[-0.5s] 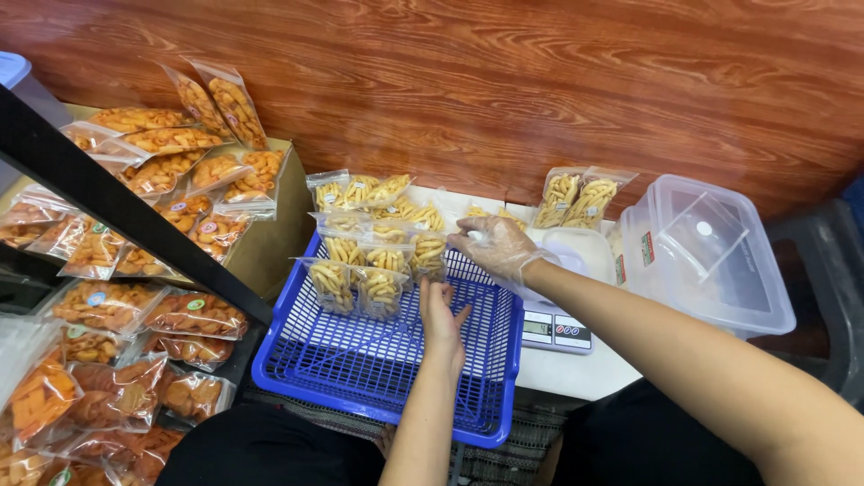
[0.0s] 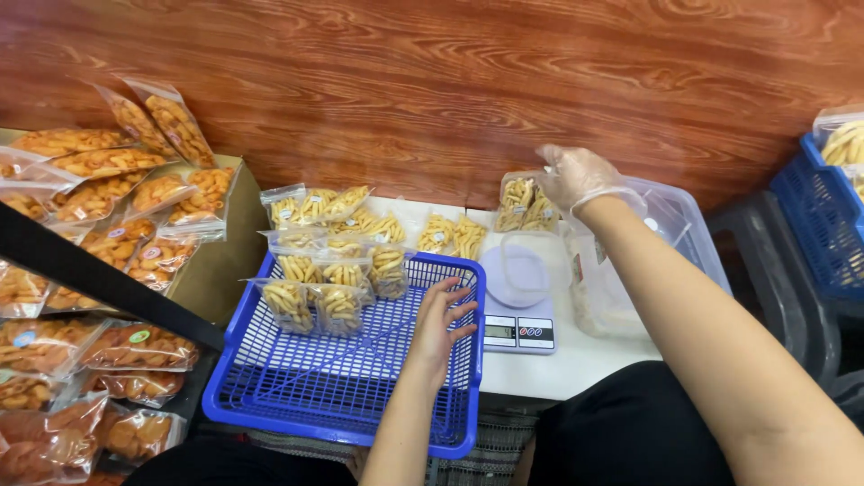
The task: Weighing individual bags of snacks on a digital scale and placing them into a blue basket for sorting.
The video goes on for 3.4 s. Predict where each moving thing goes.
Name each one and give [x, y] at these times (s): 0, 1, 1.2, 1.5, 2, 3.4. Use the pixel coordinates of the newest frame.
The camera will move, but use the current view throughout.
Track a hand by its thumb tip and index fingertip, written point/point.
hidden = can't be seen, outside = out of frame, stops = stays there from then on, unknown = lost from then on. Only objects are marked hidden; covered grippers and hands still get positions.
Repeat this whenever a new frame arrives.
small clear bag of yellow snack sticks: [544, 205] [556, 196] [565, 179] [529, 233] [502, 327] [476, 327]
left hand: [451, 294]/[457, 279] [452, 291]/[451, 278] [446, 288]/[439, 272] [511, 288]/[473, 246] [523, 318]/[501, 286] [498, 317]/[474, 269]
right hand: [541, 175]/[538, 160] [584, 175]/[584, 186] [596, 169]/[595, 178] [559, 225]/[564, 218] [518, 264]/[501, 256] [466, 274]/[466, 261]

